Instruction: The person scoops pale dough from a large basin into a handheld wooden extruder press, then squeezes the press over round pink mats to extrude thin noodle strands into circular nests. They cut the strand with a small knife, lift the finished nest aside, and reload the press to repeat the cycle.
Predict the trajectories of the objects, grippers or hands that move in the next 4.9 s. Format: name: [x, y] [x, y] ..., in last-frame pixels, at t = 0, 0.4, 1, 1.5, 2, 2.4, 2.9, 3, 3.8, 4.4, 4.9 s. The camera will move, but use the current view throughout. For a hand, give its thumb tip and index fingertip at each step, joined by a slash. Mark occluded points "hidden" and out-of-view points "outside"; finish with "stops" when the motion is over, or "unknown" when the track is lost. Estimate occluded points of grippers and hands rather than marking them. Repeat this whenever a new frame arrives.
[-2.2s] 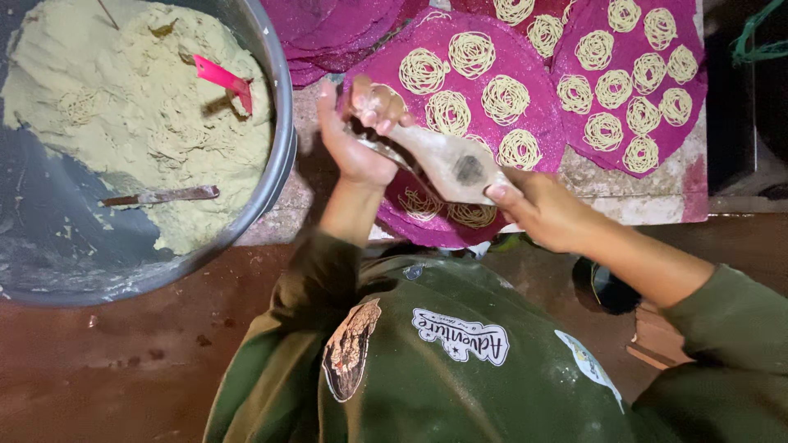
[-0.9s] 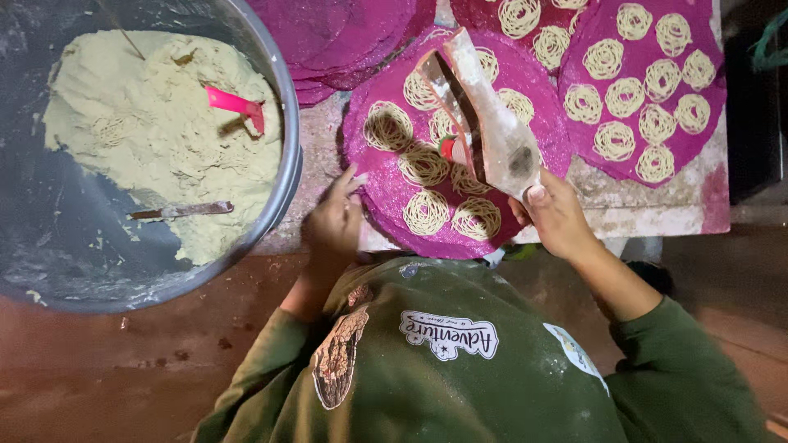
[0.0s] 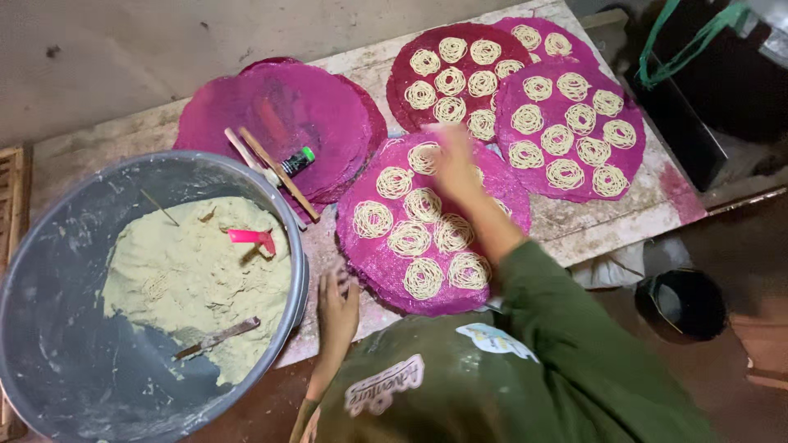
round pink mesh mat: [433, 224] [429, 225] [421, 226] [582, 196] [583, 186] [591, 180] stops
round pink mesh mat: [289, 129] [289, 129] [289, 129] [289, 129] [289, 129] [289, 129] [272, 123] [268, 125] [428, 213] [432, 210] [426, 205]
round dark woven tray: hidden hidden hidden [414, 227] [414, 227] [412, 226] [426, 212] [428, 214] [424, 210] stops
left hand: [354, 279]/[341, 257] [348, 246]/[340, 235] [339, 230]/[334, 232] [514, 154]/[504, 151] [494, 151]/[489, 137] [353, 251]/[321, 241] [397, 302]/[395, 282] [402, 292]/[410, 275] [343, 252]/[371, 243] [379, 241]/[374, 228] [364, 232]/[360, 227]
right hand: [422, 145]/[422, 120] [512, 185]/[514, 181] [501, 187]/[507, 182] [688, 172]/[698, 171] [697, 158]/[704, 148] [392, 116]/[390, 106] [309, 109]/[329, 109] [315, 101]/[323, 101] [513, 189]/[521, 192] [509, 186]/[528, 178] [494, 207]/[503, 206]

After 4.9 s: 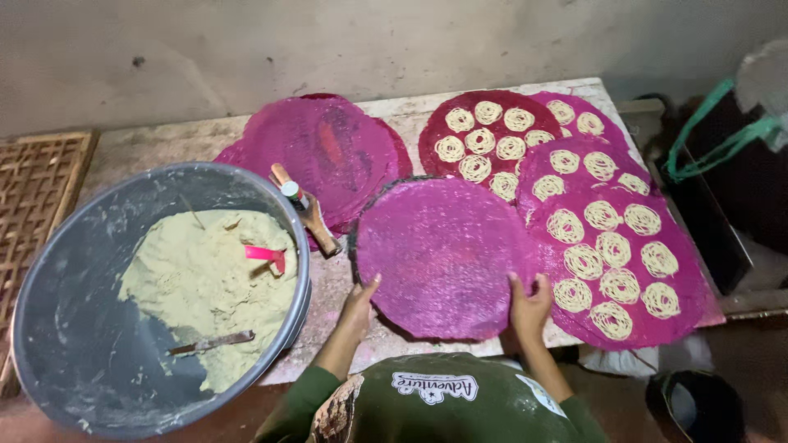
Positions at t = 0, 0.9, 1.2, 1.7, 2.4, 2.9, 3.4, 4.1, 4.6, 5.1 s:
wooden dough press: [305, 209] [305, 209] [305, 209] [296, 187] [421, 249] [419, 270] [426, 267] [426, 239] [378, 267] [270, 418]
round pink mesh mat: [443, 257] [442, 241] [434, 232] stops
left hand: [380, 271]/[377, 264] [348, 271]/[356, 267] [384, 281]/[369, 261] [344, 296]/[325, 278] [339, 206]/[353, 204] [351, 230]/[363, 246] [355, 229]/[363, 248] [379, 236]/[400, 253] [373, 301]/[362, 265] outside/[262, 424]
right hand: [510, 271]/[519, 272] [513, 248]/[527, 228] [493, 231]/[520, 204] [284, 212]/[301, 185] [471, 263]/[471, 290] [448, 274]/[465, 289] [453, 271]/[475, 289] [460, 250]/[470, 260] [430, 299]/[427, 272] [316, 418]/[322, 381]

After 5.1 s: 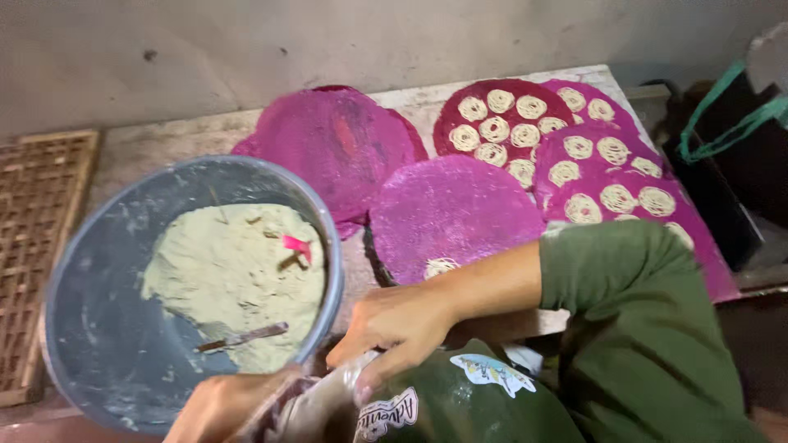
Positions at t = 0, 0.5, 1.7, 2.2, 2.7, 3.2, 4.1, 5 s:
wooden dough press: [323, 400] [223, 304] [101, 328] [94, 335] [92, 328] [118, 306] [119, 294] [173, 299]
small knife: [243, 337] hidden [212, 329] [214, 307] [215, 282] [217, 251] [200, 291] [230, 256]
left hand: [293, 428]/[320, 404] [215, 362]/[221, 344] [122, 315]/[74, 308] [120, 317]/[68, 313] [119, 309]/[60, 308] [161, 331]/[89, 289] [152, 297]/[107, 284] [209, 301]/[162, 271]
right hand: [367, 398]/[365, 365] [270, 236]/[252, 240] [260, 317]/[263, 313] [220, 294]/[226, 294] [274, 305]/[282, 298] [249, 237]/[241, 239] [221, 298]/[193, 288] [208, 278]/[209, 272]

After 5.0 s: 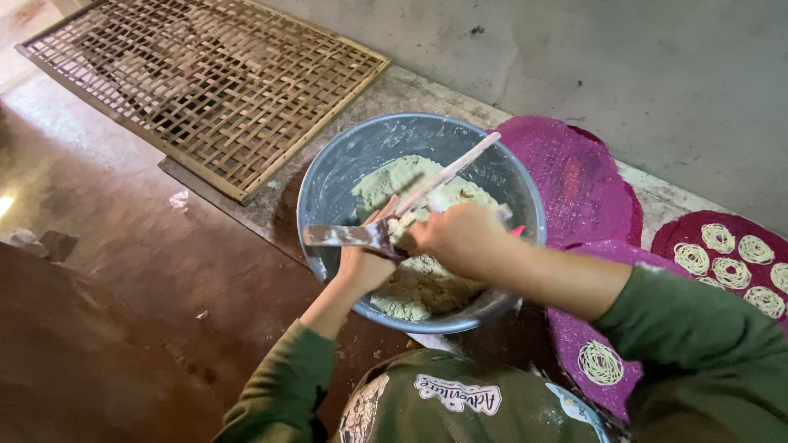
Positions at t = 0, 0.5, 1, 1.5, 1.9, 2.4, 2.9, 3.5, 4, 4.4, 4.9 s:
wooden dough press: [384, 230] [385, 231] [381, 229] [345, 204] [345, 195] [486, 247] [556, 374] [745, 428] [697, 430] [670, 410] [651, 385]
round pink mesh mat: [628, 326] [628, 326] [628, 326] [628, 326] [628, 326] [628, 326] [628, 326] [628, 326] [660, 380] [669, 372] [669, 372]
round dark woven tray: hidden hidden hidden hidden hidden hidden hidden [609, 354] [652, 389] [670, 391] [670, 391]
small knife: [459, 235] [492, 231] [505, 243] [412, 249] [415, 241] [405, 294] stops
left hand: [406, 251]/[393, 206] [406, 245]/[403, 207] [400, 248]/[396, 201] [363, 209]/[355, 186] [354, 204]/[314, 168] [448, 301]/[466, 273] [600, 380]/[604, 372] [548, 309]/[537, 277] [585, 362]/[565, 306] [593, 304]/[615, 305] [574, 288]/[590, 297]
right hand: [439, 240]/[439, 236] [431, 251]/[429, 241] [442, 249]/[433, 236] [420, 259]/[405, 235] [425, 248]/[414, 229] [544, 210]/[514, 165] [580, 401]/[588, 384] outside outside outside [693, 434]/outside

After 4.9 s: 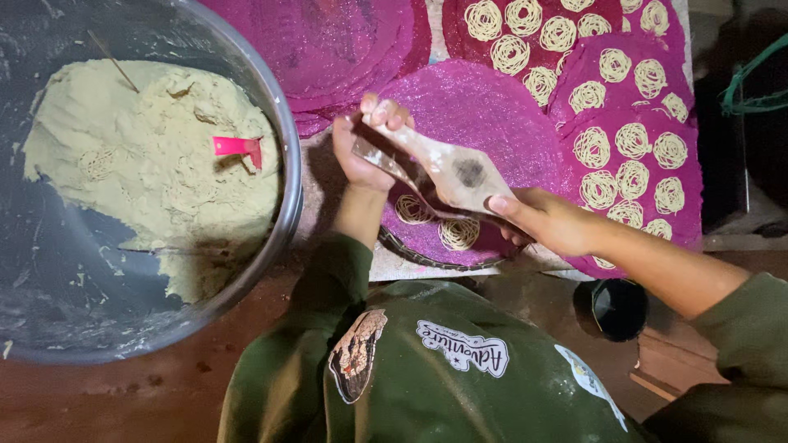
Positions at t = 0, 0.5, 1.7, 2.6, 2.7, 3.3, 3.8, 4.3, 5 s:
wooden dough press: [453, 175] [451, 163] [599, 190] [537, 179] [524, 177] [429, 144] [403, 137] [414, 136] [377, 129]
pale noodle nest: [458, 231] [458, 231] [291, 173] hidden hidden hidden hidden hidden hidden
left hand: [344, 114]/[365, 115] [344, 97]/[364, 101] [260, 179]/[279, 160] [487, 263]/[513, 264] [479, 260]/[496, 260] [374, 225]/[357, 220] [353, 229]/[333, 228] [355, 219]/[341, 208] [343, 206]/[323, 189]
right hand: [496, 198]/[504, 233] [493, 189]/[499, 211] [591, 218]/[540, 245] [519, 232]/[500, 257] [518, 226]/[496, 258] [461, 152]/[422, 230] [436, 141]/[396, 226] [440, 168]/[410, 227] [415, 195]/[393, 199]

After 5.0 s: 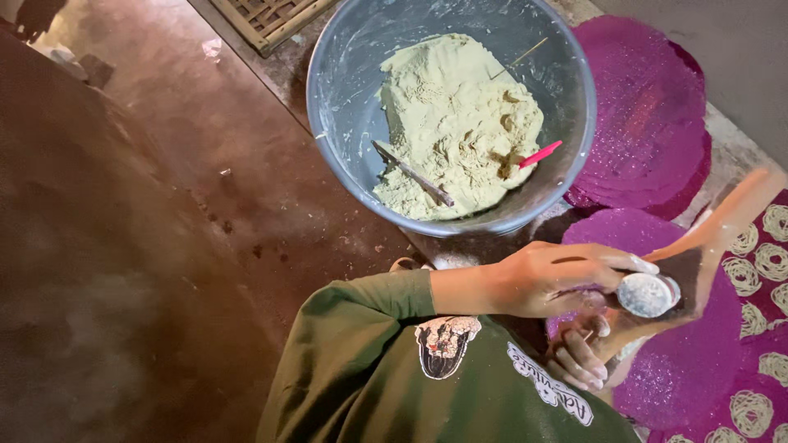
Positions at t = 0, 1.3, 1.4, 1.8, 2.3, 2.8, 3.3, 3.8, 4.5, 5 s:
wooden dough press: [671, 283] [640, 351] [652, 346] [653, 344] [648, 321] [634, 318] [643, 278] [661, 273] [695, 262] [690, 255]
round pink mesh mat: [646, 314] [646, 314] [646, 314] [646, 314] [633, 341] [646, 348] [646, 348] [646, 348] [631, 347] [633, 351]
left hand: [602, 306]/[613, 287] [597, 233]/[611, 258] [608, 223]/[620, 253] [605, 223]/[622, 251] [580, 273]/[583, 278] [606, 205]/[638, 229] [594, 171]/[605, 200] [612, 164]/[627, 192] [601, 241]/[608, 224] [684, 152]/[673, 179]
right hand: [615, 342]/[607, 330] [665, 398]/[637, 431] [672, 393]/[646, 421] [672, 391]/[648, 416] [671, 372]/[649, 384] [680, 366]/[634, 385] [669, 313]/[649, 334] [685, 306]/[664, 322] [708, 302]/[679, 318] [712, 291]/[696, 296]

